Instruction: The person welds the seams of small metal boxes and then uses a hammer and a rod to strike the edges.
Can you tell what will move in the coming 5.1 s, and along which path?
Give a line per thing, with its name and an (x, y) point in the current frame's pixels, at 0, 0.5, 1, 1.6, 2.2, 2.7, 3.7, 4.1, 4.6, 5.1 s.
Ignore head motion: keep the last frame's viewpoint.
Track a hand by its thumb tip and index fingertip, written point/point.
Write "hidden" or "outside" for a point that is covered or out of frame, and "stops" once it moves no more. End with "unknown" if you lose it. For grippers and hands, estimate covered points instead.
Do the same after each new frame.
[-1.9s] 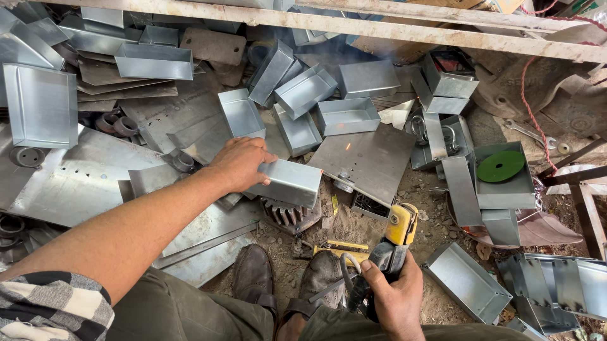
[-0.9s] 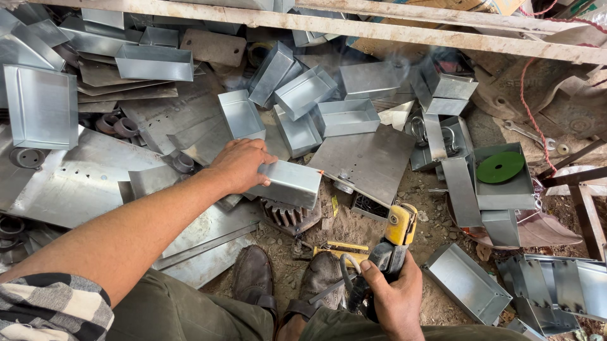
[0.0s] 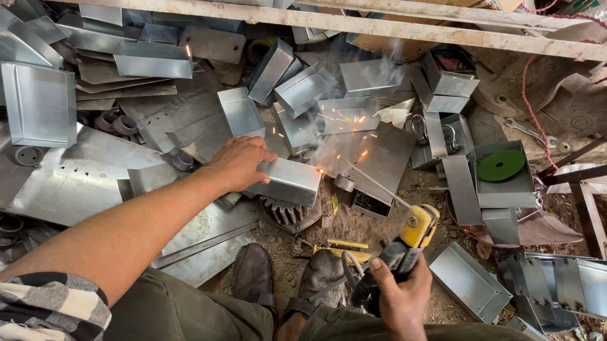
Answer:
yellow and black electrode holder with welding rod: (406, 247) (393, 245) (394, 245) (399, 249) (396, 249) (397, 249) (408, 268) (399, 264) (396, 265) (426, 262)
left hand: (266, 184)/(275, 158) (266, 183)/(274, 157) (271, 170)/(266, 163) (266, 177)/(274, 148) (257, 166)/(263, 141) (256, 167)/(260, 141) (249, 162)/(254, 139) (250, 162)/(254, 140) (250, 164)/(253, 141) (258, 171)/(265, 134)
right hand: (375, 261)/(390, 256) (365, 261)/(377, 253) (367, 266)/(377, 262) (373, 268)/(382, 261) (371, 270)/(382, 263) (371, 269)/(381, 263) (380, 289)/(391, 271) (370, 287)/(383, 264) (372, 287)/(388, 256) (396, 276)/(408, 267)

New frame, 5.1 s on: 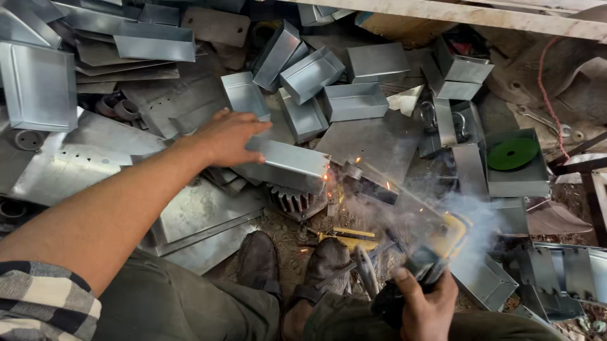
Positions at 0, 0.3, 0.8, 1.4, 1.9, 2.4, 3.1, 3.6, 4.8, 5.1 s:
yellow and black electrode holder with welding rod: (432, 256) (426, 251) (423, 247) (417, 242) (391, 242) (393, 242) (394, 248) (395, 247) (415, 246) (402, 242)
left hand: (260, 162)/(268, 123) (276, 177)/(291, 136) (277, 184)/(273, 176) (284, 142)/(284, 145) (267, 174)/(273, 158) (269, 167)/(265, 157) (270, 167)/(262, 154) (268, 167)/(261, 155) (270, 168)/(261, 150) (266, 181)/(281, 137)
right hand: (401, 270)/(414, 261) (395, 268)/(406, 260) (392, 262)/(403, 251) (386, 257)/(400, 242) (361, 261)/(375, 247) (363, 262)/(376, 246) (368, 268)/(377, 258) (368, 268)/(377, 254) (386, 263)/(396, 254) (375, 262)/(383, 252)

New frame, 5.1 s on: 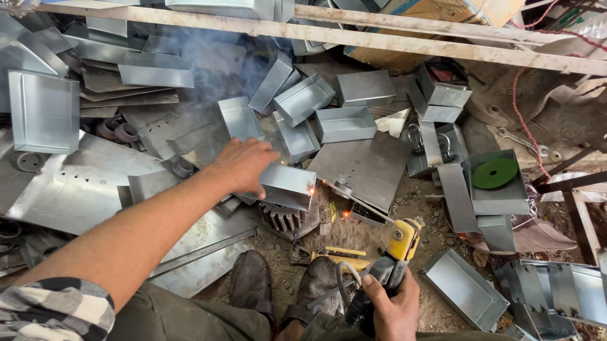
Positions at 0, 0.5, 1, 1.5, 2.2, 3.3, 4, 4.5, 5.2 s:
small galvanized metal box: (283, 186) (280, 188) (270, 181) stops
yellow and black electrode holder with welding rod: (395, 259) (386, 260) (380, 262) (390, 265) (378, 264) (385, 255) stops
left hand: (262, 199)/(277, 157) (252, 190)/(284, 156) (225, 164)/(234, 125) (218, 157)/(227, 121) (218, 159)/(224, 122) (213, 161)/(221, 124) (213, 164)/(221, 127) stops
right hand: (368, 279)/(376, 268) (359, 280)/(371, 265) (354, 285)/(368, 266) (360, 287)/(377, 264) (351, 285)/(366, 267) (358, 275)/(370, 261) stops

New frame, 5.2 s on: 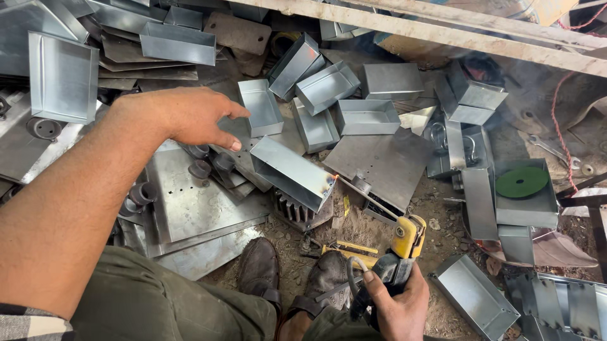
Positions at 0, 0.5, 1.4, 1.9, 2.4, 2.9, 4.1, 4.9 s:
yellow and black electrode holder with welding rod: (401, 258) (402, 258) (402, 268) (402, 268) (411, 273) (403, 268) stops
right hand: (370, 275)/(383, 264) (370, 276)/(383, 269) (373, 287)/(390, 261) (373, 288)/(389, 268) (377, 290)/(393, 276) (372, 288)/(390, 266) stops

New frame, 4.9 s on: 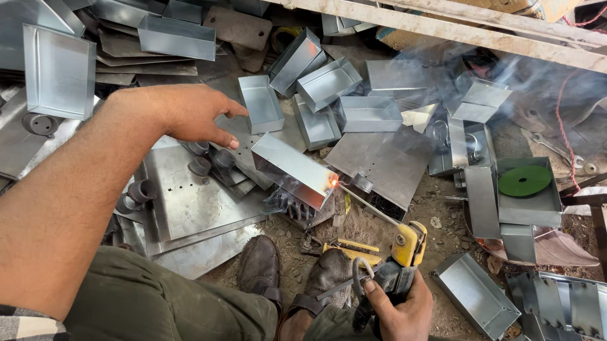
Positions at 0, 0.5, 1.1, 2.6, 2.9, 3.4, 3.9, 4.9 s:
small galvanized metal box: (293, 171) (293, 171) (293, 171) (291, 176) (300, 173) (307, 179) stops
yellow and black electrode holder with welding rod: (401, 265) (409, 268) (424, 264) (431, 261) (428, 262) (413, 260) (403, 256) (401, 256)
left hand: (236, 150)/(243, 112) (236, 150)/(246, 118) (245, 162)/(242, 150) (286, 165)/(296, 164) (297, 161)/(300, 156) (286, 185)/(314, 158) (292, 189)/(314, 157) (292, 187)/(305, 153)
right hand: (372, 284)/(387, 267) (378, 284)/(393, 272) (391, 276)/(405, 269) (395, 270)/(408, 266) (392, 271)/(405, 265) (380, 272)/(393, 265) (373, 271)/(386, 264) (371, 272)/(386, 263)

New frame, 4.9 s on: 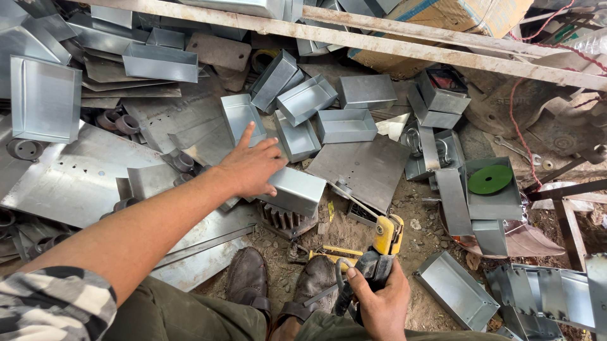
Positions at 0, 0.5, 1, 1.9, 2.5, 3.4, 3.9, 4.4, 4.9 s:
yellow and black electrode holder with welding rod: (380, 254) (381, 257) (382, 257) (391, 262) (384, 261) stops
left hand: (274, 195)/(285, 163) (261, 239)/(280, 189) (254, 239)/(271, 200) (249, 232)/(265, 193) stops

